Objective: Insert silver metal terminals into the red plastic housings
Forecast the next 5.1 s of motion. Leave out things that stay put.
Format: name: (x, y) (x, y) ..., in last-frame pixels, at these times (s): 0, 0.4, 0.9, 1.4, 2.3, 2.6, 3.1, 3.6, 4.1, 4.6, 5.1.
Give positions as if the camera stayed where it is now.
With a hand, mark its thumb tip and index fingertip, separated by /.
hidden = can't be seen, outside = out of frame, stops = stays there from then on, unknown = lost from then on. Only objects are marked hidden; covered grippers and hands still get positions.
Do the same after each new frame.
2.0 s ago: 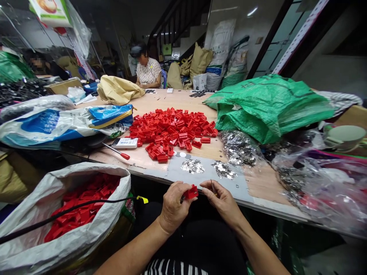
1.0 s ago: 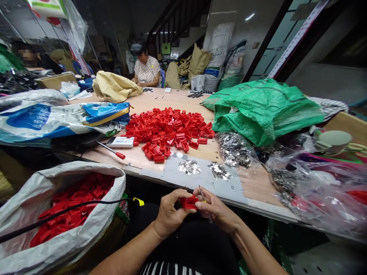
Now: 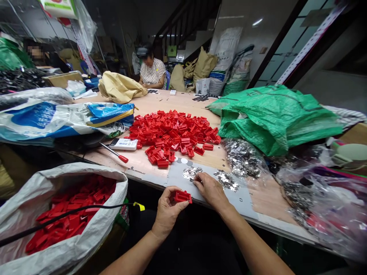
red plastic housing: (183, 197) (184, 189) (189, 193) (189, 193) (192, 196) (194, 195) (188, 189) (182, 183) (182, 184) (182, 185) (181, 187)
small yellow-handled screwdriver: (208, 190) (207, 183) (206, 193) (205, 199) (207, 198) (208, 198) (208, 190) (198, 193) (193, 192) stops
silver metal terminal: (193, 180) (197, 182) (198, 190) (197, 195) hidden hidden hidden hidden hidden hidden hidden
left hand: (188, 202)/(181, 191) (185, 192)/(182, 178) (191, 195)/(189, 181) (189, 191)/(188, 179) (192, 194)/(192, 182) (198, 202)/(195, 186) (196, 197)/(191, 184) (186, 190)/(189, 177) (187, 190)/(189, 178) (186, 191)/(189, 180) (186, 192)/(187, 183)
right hand: (197, 181)/(195, 182) (196, 184)/(198, 183) (195, 193)/(199, 192) (197, 199)/(196, 197) (197, 200)/(203, 204) (196, 196)/(203, 199) (202, 190)/(198, 185) (196, 192)/(191, 190) (194, 191)/(188, 190) (193, 190)/(188, 191) (194, 191)/(188, 188)

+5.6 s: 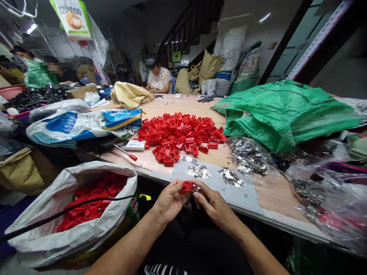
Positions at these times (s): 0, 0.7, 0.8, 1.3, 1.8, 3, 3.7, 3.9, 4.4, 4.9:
red plastic housing: (186, 187) (180, 190) (177, 186) hidden hidden hidden hidden hidden hidden hidden
red plastic housing: (195, 151) (195, 151) (195, 151) (195, 151) (196, 151) (188, 191) (186, 192) (187, 191) (193, 191) (196, 196)
small yellow-handled screwdriver: (199, 190) hidden hidden hidden hidden hidden hidden (250, 194) (242, 192) (211, 199)
silver metal terminal: hidden hidden hidden hidden hidden hidden (234, 188) (239, 188) (230, 187) (202, 194)
left hand: (184, 181)/(183, 184) (175, 183)/(176, 185) (171, 180)/(177, 182) (160, 182)/(170, 179) (171, 186)/(178, 187) (192, 194)/(188, 185) (190, 193)/(186, 184) (190, 191)/(186, 182) (196, 195)/(191, 185) (199, 200)/(199, 189)
right hand: (195, 192)/(188, 180) (183, 191)/(183, 191) (179, 188)/(181, 189) (137, 179)/(134, 167) (198, 156)/(196, 153) (233, 182)/(231, 180) (240, 191)/(237, 191) (242, 193)/(239, 190) (232, 190)/(230, 190) (207, 198)/(202, 197)

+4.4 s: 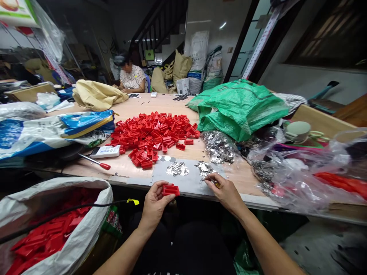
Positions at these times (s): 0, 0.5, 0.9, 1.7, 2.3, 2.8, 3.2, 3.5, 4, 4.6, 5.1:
red plastic housing: (171, 190) (172, 195) (171, 194) (174, 198) (174, 204) (170, 198) (160, 188) (158, 187) (161, 189) (168, 186) (168, 186)
small yellow-handled screwdriver: (214, 181) (188, 194) (187, 192) (189, 190) (188, 197) (185, 192) hidden hidden hidden (188, 181) (187, 188)
silver metal terminal: (205, 178) (179, 191) hidden hidden hidden hidden hidden hidden hidden hidden hidden
silver metal terminal: hidden hidden hidden hidden hidden hidden hidden hidden (182, 171) (181, 180) (179, 186)
left hand: (174, 194)/(169, 184) (177, 198)/(176, 187) (177, 198)/(174, 187) (179, 202)/(177, 191) (181, 208)/(179, 197) (176, 202)/(171, 192) (166, 191)/(162, 184) (164, 189)/(160, 184) (166, 190)/(161, 185) (169, 186)/(168, 177) (171, 184)/(171, 173)
right hand: (206, 181)/(205, 181) (185, 194)/(180, 194) (185, 189)/(181, 191) (181, 192)/(185, 194) (181, 201)/(185, 199) (180, 195)/(181, 192) (181, 172)/(179, 172) (181, 171)/(181, 173) (185, 173)/(182, 172) (181, 181)/(181, 183) (180, 188)/(180, 191)

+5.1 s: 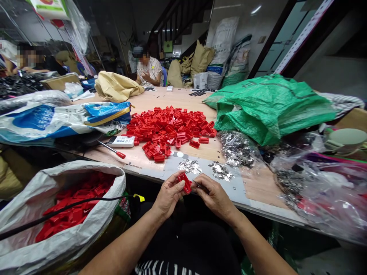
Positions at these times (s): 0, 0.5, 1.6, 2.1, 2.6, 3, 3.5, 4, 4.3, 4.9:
red plastic housing: (184, 183) (185, 183) (188, 177) (187, 168) (178, 169) (178, 173) (178, 173) (180, 174) (182, 176) (184, 176)
small yellow-handled screwdriver: (201, 188) (202, 186) (201, 187) (217, 181) (210, 180) (205, 179) (198, 177) (200, 178) (197, 180) (199, 184)
silver metal terminal: hidden hidden hidden hidden hidden (191, 171) (189, 174) (190, 177) (189, 178) (189, 180)
left hand: (185, 182)/(185, 170) (186, 183)/(186, 171) (191, 177)/(190, 166) (189, 171)/(195, 161) (182, 172)/(180, 161) (182, 174)/(180, 164) (181, 172)/(177, 164) (182, 173)/(179, 165) (183, 175)/(182, 165) (186, 177)/(186, 166)
right hand: (194, 187)/(193, 189) (196, 187)/(195, 185) (194, 184)/(192, 189) (209, 176)/(207, 176) (194, 173)/(195, 174) (194, 171)/(193, 173) (191, 175)/(190, 176) (190, 178)/(189, 179) (189, 179)/(189, 184) (190, 184)/(189, 185)

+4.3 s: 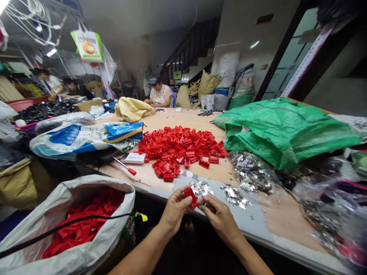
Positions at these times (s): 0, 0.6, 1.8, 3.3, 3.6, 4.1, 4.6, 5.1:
red plastic housing: (191, 198) (193, 199) (192, 198) (187, 202) (186, 212) (179, 213) (175, 209) (167, 208)
small yellow-handled screwdriver: (207, 204) (210, 210) (203, 208) (204, 213) (200, 216) hidden hidden hidden
left hand: (193, 198)/(191, 186) (196, 200)/(195, 188) (197, 206)/(199, 194) (192, 204)/(189, 197) (183, 202)/(185, 204) (176, 203)/(181, 205) (171, 199)/(176, 201) (163, 199)/(164, 201)
right hand: (199, 203)/(199, 208) (200, 208)/(199, 210) (204, 206)/(198, 206) (203, 212)/(197, 200) (194, 218)/(187, 202) (187, 217)/(178, 205) (182, 212)/(175, 200) (171, 207)/(168, 206)

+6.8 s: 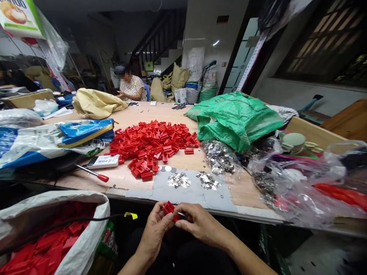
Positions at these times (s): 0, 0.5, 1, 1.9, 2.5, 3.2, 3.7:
red plastic housing: (170, 211) (174, 221) (174, 223) (173, 224) stops
left hand: (172, 211)/(169, 204) (176, 219)/(171, 216) (177, 222)/(171, 218) (176, 222)/(171, 219) stops
right hand: (178, 224)/(173, 220) (210, 182)/(208, 178) (206, 181)/(204, 179) (201, 184)/(197, 180) (202, 182)/(201, 183) (203, 188)/(199, 185) (207, 187)/(203, 186)

